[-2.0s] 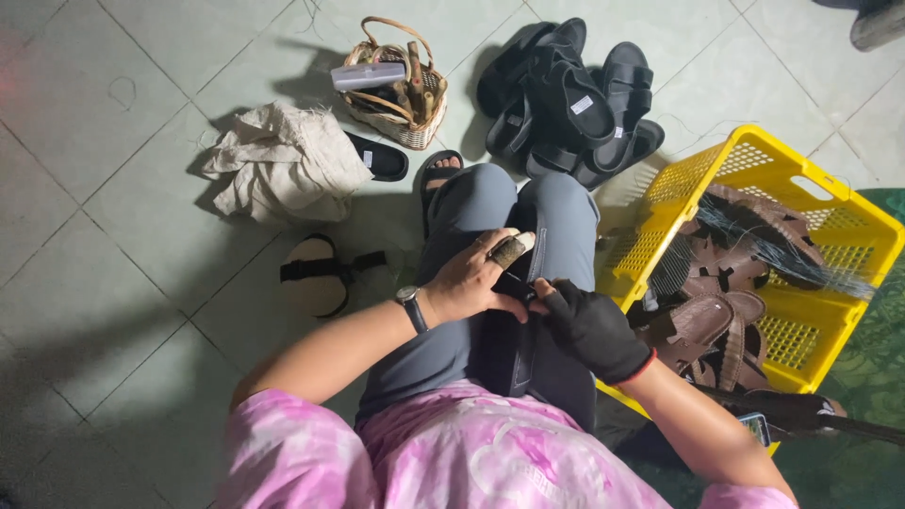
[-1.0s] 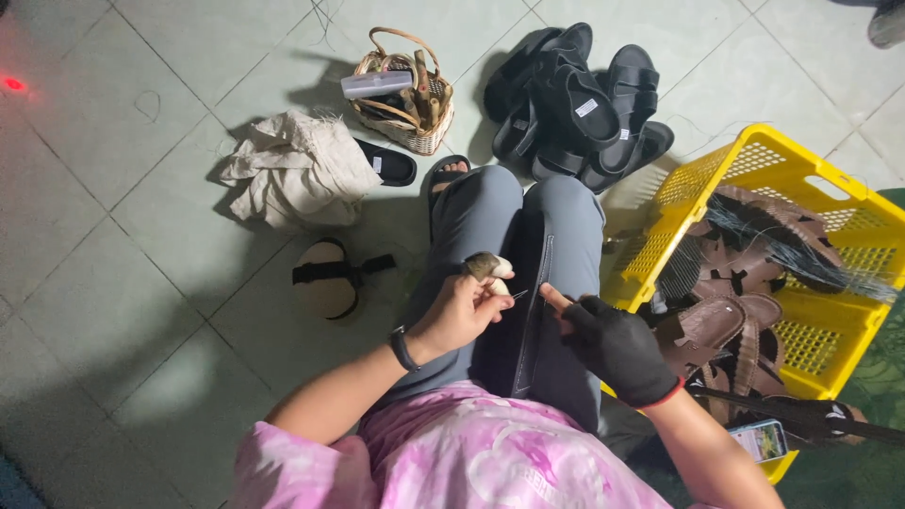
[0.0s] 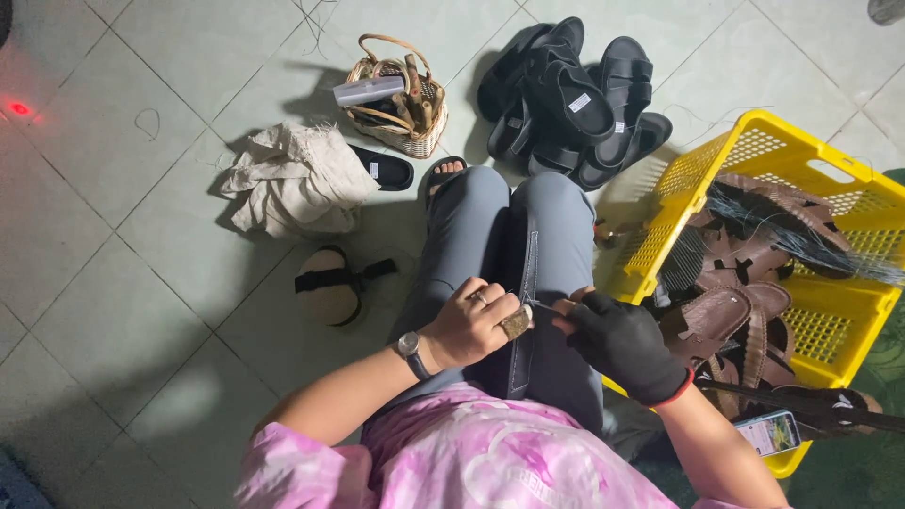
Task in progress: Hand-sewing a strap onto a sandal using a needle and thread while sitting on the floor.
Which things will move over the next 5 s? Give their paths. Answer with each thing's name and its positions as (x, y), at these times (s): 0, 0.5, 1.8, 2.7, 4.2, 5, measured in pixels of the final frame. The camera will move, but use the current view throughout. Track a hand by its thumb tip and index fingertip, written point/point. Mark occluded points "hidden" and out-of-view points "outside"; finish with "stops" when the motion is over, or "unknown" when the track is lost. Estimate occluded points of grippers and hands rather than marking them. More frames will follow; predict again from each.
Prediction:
sewing awl needle: (549, 308) hidden (532, 287) (529, 285) (535, 299) (548, 304)
left hand: (521, 310)/(506, 328) (524, 332)/(499, 281) (504, 282)/(503, 230) (515, 321)/(512, 243) (507, 304)/(490, 311) (512, 319)/(498, 308)
right hand: (566, 329)/(561, 311) (707, 260)/(706, 256) (555, 321)/(538, 277) (560, 321)/(535, 286) (568, 343)/(538, 301) (689, 281)/(692, 275)

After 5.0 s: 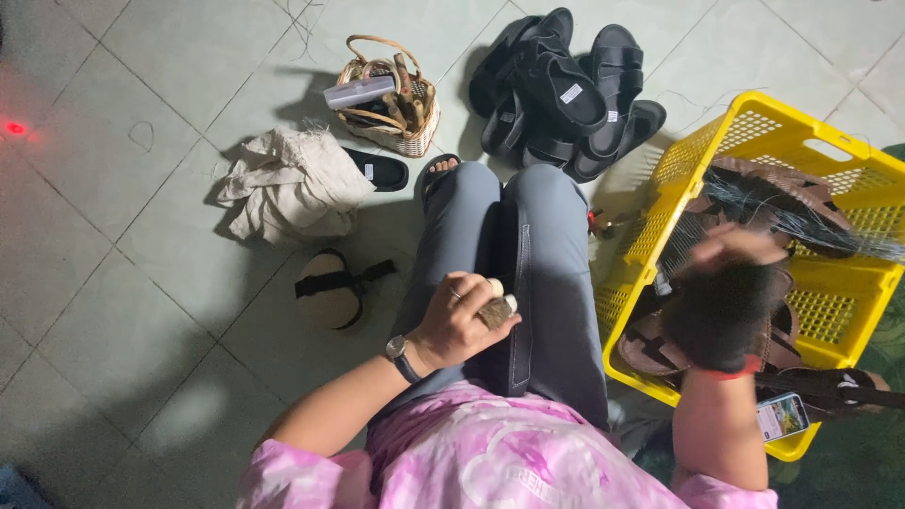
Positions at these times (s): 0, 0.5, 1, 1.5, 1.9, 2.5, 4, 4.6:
sewing awl needle: (550, 298) (558, 300) (558, 281) (535, 275) (525, 273) (527, 278) hidden hidden
left hand: (516, 314)/(501, 304) (499, 263)/(504, 285) (499, 136)/(520, 165) (524, 293)/(510, 226) (518, 301)/(502, 233) (523, 303)/(507, 231) (524, 298)/(510, 275) (520, 299)/(504, 303)
right hand: (692, 267)/(695, 261) (541, 319)/(543, 291) (533, 292)/(527, 283) (553, 310)/(543, 282) (549, 303)/(528, 265) (537, 297)/(526, 265) (588, 300)/(586, 284) (569, 301)/(565, 285)

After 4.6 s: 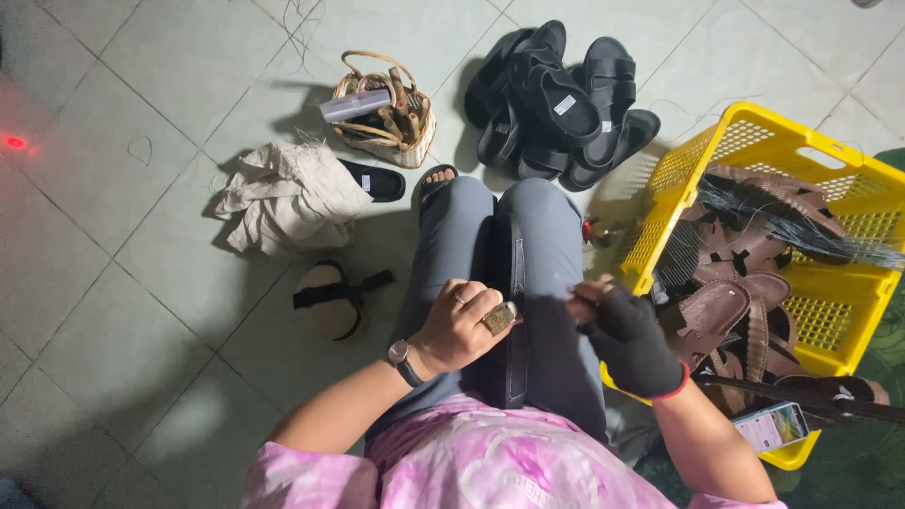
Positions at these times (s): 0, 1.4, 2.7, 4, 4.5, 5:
sewing awl needle: hidden (546, 282) (519, 274) (520, 274) (586, 270) (550, 282)
thin sewing thread: hidden (500, 237) hidden (503, 269) (534, 285) (530, 276)
left hand: (514, 311)/(499, 315) (496, 155)/(525, 179) (514, 308)/(498, 241) (500, 284)/(501, 261) (533, 295)/(519, 261) (523, 295)/(506, 305)
right hand: (564, 312)/(560, 295) (529, 298)/(523, 285) (545, 304)/(522, 271) (531, 296)/(528, 274) (609, 315)/(588, 274) (564, 308)/(558, 288)

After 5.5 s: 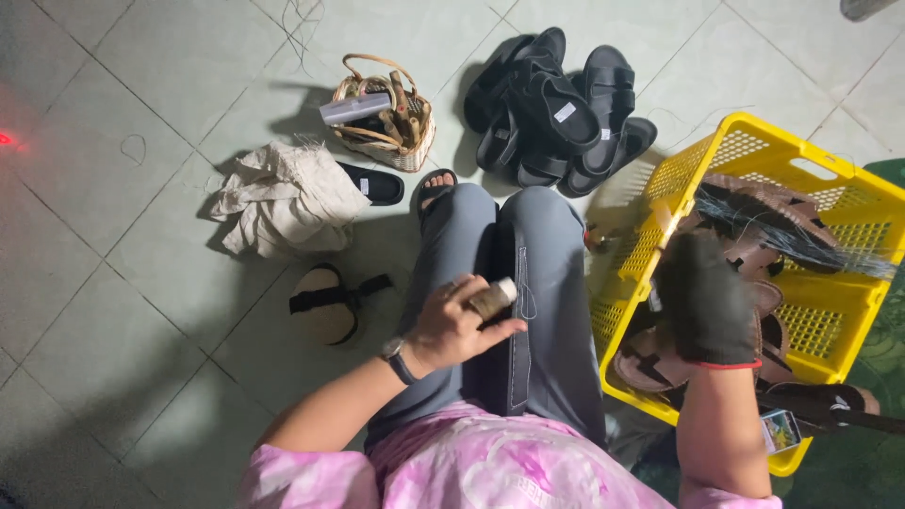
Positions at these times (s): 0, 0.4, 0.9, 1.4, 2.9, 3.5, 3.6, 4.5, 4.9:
sewing awl needle: (554, 294) (555, 298) (544, 288) (533, 278) (533, 282) (527, 276) (530, 278) (553, 294) (563, 301)
thin sewing thread: (527, 303) (519, 276) (506, 238) hidden hidden (509, 280) hidden hidden hidden
left hand: (527, 326)/(486, 309) (510, 277)/(512, 287) (498, 133)/(526, 170) (528, 304)/(507, 235) (513, 301)/(497, 290) (505, 284)/(501, 261) (517, 282)/(507, 266) (522, 313)/(492, 280) (511, 240)/(524, 255)
right hand: (660, 271)/(666, 244) (542, 320)/(536, 285) (536, 288)/(526, 280) (553, 310)/(536, 271) (539, 302)/(541, 279) (554, 313)/(533, 276) (563, 322)/(538, 275) (664, 274)/(656, 239) (546, 313)/(540, 297)

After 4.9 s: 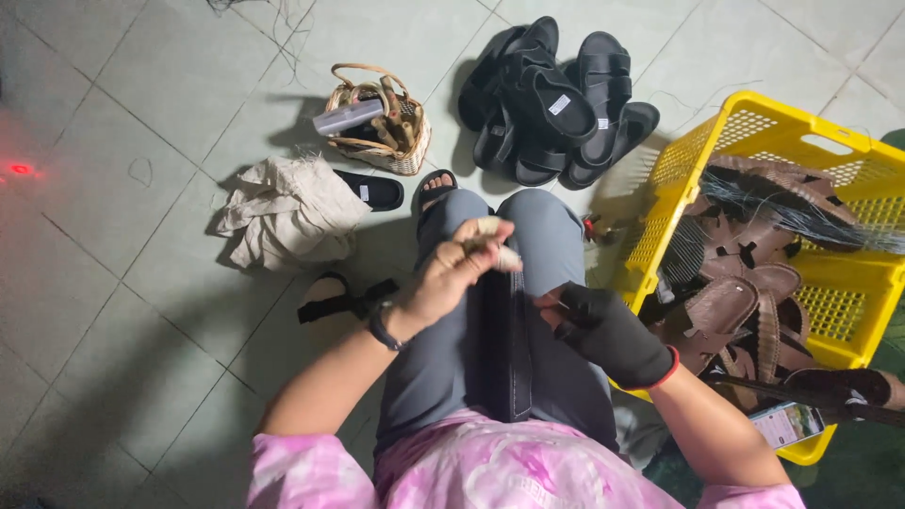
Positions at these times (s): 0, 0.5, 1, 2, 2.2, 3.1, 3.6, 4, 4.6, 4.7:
sewing awl needle: (561, 304) (543, 277) (522, 279) (509, 277) (507, 276) (518, 282) (527, 280) (526, 278) (541, 291) (533, 299)
thin sewing thread: hidden (492, 243) hidden hidden hidden hidden hidden (507, 281) (520, 288) (504, 288)
left hand: (500, 248)/(515, 262) (467, 131)/(489, 158) (525, 310)/(498, 239) (508, 311)/(489, 246) (508, 311)/(489, 245) (518, 314)/(499, 247) (487, 290)/(501, 288) (503, 292)/(496, 258) (522, 301)/(506, 305) (518, 306)/(501, 311)
right hand: (544, 317)/(538, 301) (527, 296)/(527, 281) (543, 306)/(525, 269) (535, 303)/(512, 273) (533, 302)/(513, 274) (536, 311)/(521, 278) (537, 303)/(533, 275) (551, 307)/(531, 275) (555, 319)/(552, 301) (560, 320)/(551, 301)

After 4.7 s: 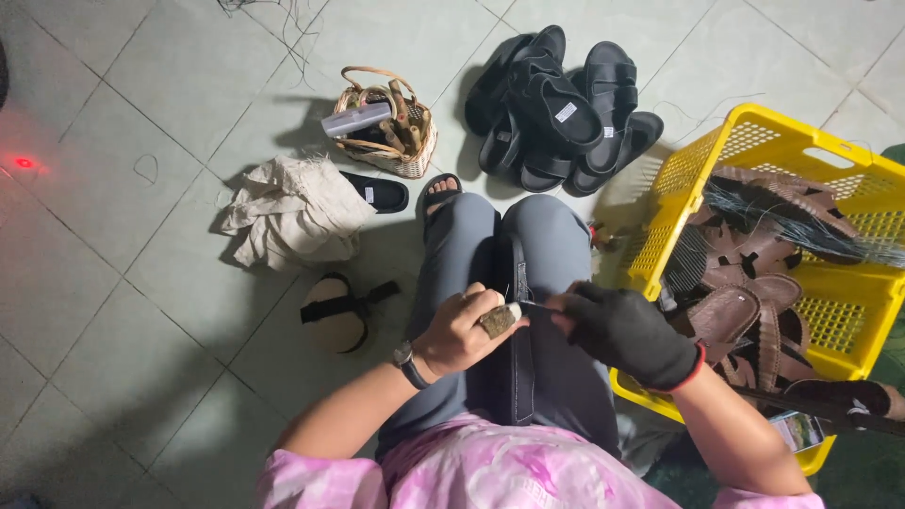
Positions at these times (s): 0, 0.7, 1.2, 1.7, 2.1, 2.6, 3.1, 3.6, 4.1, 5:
black sandal with stitched sole: (518, 332) (518, 332) (518, 332) (512, 327) (512, 328) (516, 330) (513, 331) (513, 331) (515, 329) (495, 319)
sewing awl needle: (539, 304) (578, 294) (556, 263) (523, 268) (522, 271) (522, 272) (531, 277) (538, 273) (528, 270) (524, 247)
thin sewing thread: (511, 293) hidden hidden hidden hidden hidden hidden (501, 266) hidden hidden
left hand: (525, 310)/(509, 315) (499, 231)/(518, 248) (456, 163)/(454, 179) (518, 308)/(497, 243) (516, 309)/(500, 250) (523, 309)/(504, 249) (494, 287)/(508, 283) (492, 271)/(488, 252) (522, 309)/(504, 230) (529, 266)/(512, 218)
right hand: (565, 326)/(557, 306) (549, 314)/(544, 297) (549, 301)/(549, 266) (549, 295)/(526, 265) (553, 298)/(526, 268) (546, 308)/(525, 274) (539, 298)/(536, 275) (564, 310)/(542, 272) (554, 297)/(532, 268) (529, 268)/(525, 242)

